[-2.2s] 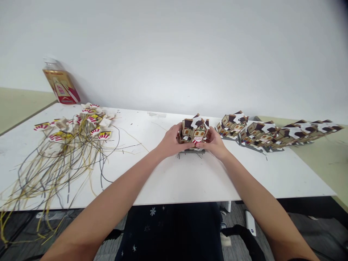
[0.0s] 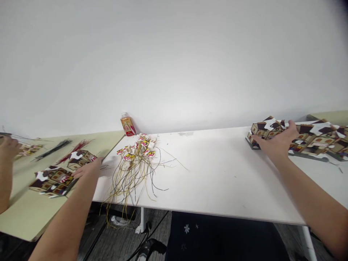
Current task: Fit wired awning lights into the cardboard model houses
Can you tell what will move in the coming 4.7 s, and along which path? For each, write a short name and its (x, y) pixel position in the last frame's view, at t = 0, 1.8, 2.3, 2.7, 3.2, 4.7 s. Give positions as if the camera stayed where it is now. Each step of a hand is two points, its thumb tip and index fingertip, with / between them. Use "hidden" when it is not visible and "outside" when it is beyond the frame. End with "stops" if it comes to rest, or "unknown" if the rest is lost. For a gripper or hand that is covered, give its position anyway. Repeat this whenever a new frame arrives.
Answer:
cardboard model house: (83, 162) (93, 160) stops
cardboard model house: (266, 133) (281, 124) (277, 128) (252, 133) (228, 143) (217, 146)
left hand: (106, 154)/(80, 159) (152, 145)/(148, 136) (193, 150)/(191, 140) (173, 143)/(170, 138) (149, 150)/(138, 147) (137, 138)/(138, 136)
right hand: (252, 137)/(288, 121) (279, 125)/(316, 112) (274, 124)/(305, 113) (250, 133)/(286, 119) (222, 151)/(241, 128) (224, 152)/(234, 130)

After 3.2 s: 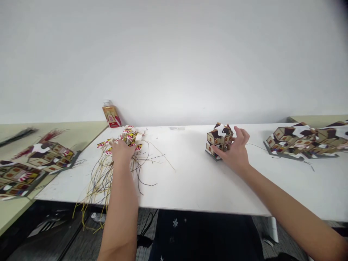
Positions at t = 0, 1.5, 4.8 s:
cardboard model house: (219, 141) (208, 143) (208, 143)
striped awning light with wires: hidden (119, 129) (133, 126)
left hand: (135, 145)/(123, 141) (120, 131)/(122, 128) (129, 128)/(133, 129)
right hand: (213, 148)/(234, 126) (215, 150)/(227, 128) (217, 149)/(226, 129)

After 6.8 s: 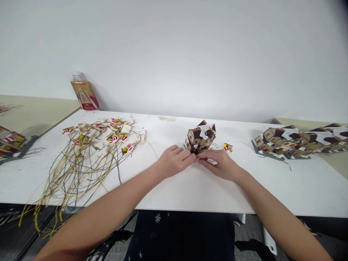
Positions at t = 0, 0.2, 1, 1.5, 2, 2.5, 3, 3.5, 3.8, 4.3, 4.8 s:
cardboard model house: (200, 138) (201, 139) (193, 135) (193, 136) (195, 135) (195, 135) (192, 133) (177, 120) (175, 118) (178, 119) (190, 133)
striped awning light with wires: (228, 147) (228, 144) hidden hidden (230, 143) (228, 143) (225, 146) (205, 132) (193, 124) (187, 131) (197, 145)
left hand: (195, 159)/(190, 158) (196, 160)/(193, 149) (186, 143)/(176, 127) (185, 143)/(176, 128) (186, 144)/(176, 127) (186, 144)/(176, 128) (184, 141)/(173, 127) (172, 131)/(160, 120) (169, 129)/(158, 120) (171, 130)/(161, 122) (183, 142)/(173, 129)
right hand: (202, 162)/(196, 160) (209, 157)/(204, 158) (228, 139)/(227, 143) (216, 143)/(214, 143) (201, 159)/(201, 148) (199, 152)/(201, 148) (199, 153)/(202, 156) (197, 171)/(203, 172) (202, 188)/(206, 183) (202, 162)/(203, 154) (204, 152)/(201, 148)

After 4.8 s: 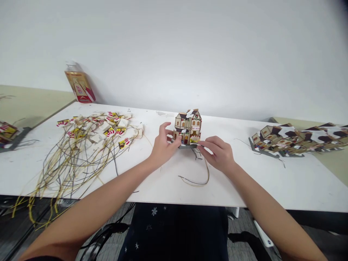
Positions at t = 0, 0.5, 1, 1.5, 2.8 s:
cardboard model house: (188, 128) (188, 129) (188, 130) (190, 132) (191, 140)
striped awning light with wires: (194, 140) (196, 136) (196, 137) (197, 141) (191, 152)
left hand: (180, 137)/(171, 124) (181, 139)/(173, 126) (182, 141)/(175, 126) (183, 143)/(179, 127) (188, 154)/(182, 133)
right hand: (201, 147)/(199, 143) (201, 145)/(199, 143) (198, 145)/(203, 135) (197, 146)/(203, 134) (190, 155)/(198, 136)

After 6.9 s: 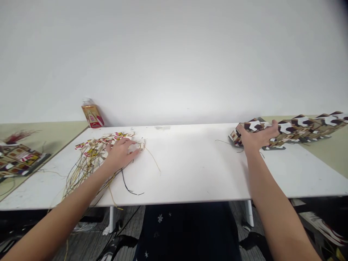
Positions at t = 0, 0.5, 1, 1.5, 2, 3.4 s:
cardboard model house: (249, 133) (266, 130) (234, 132) (203, 143) (191, 142) (191, 142)
striped awning light with wires: hidden hidden (125, 144) (102, 111) (188, 142) (206, 140)
left hand: (138, 149)/(135, 145) (138, 152)/(134, 148) (127, 146)/(126, 148) (93, 118)/(91, 116) (177, 140)/(178, 139) (185, 150)/(186, 149)
right hand: (240, 127)/(273, 122) (275, 124)/(290, 124) (236, 126)/(255, 123) (194, 143)/(213, 126) (193, 148)/(204, 129) (217, 135)/(214, 133)

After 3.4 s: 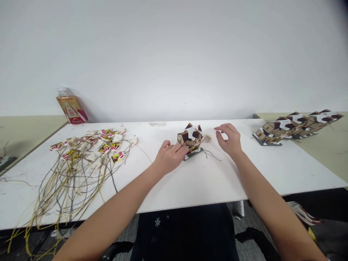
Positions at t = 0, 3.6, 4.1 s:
striped awning light with wires: (207, 138) (201, 136) (196, 135)
left hand: (185, 150)/(186, 149) (174, 131)/(159, 110) unknown
right hand: (218, 133)/(215, 130) (211, 137)/(209, 136) (210, 138)/(209, 137)

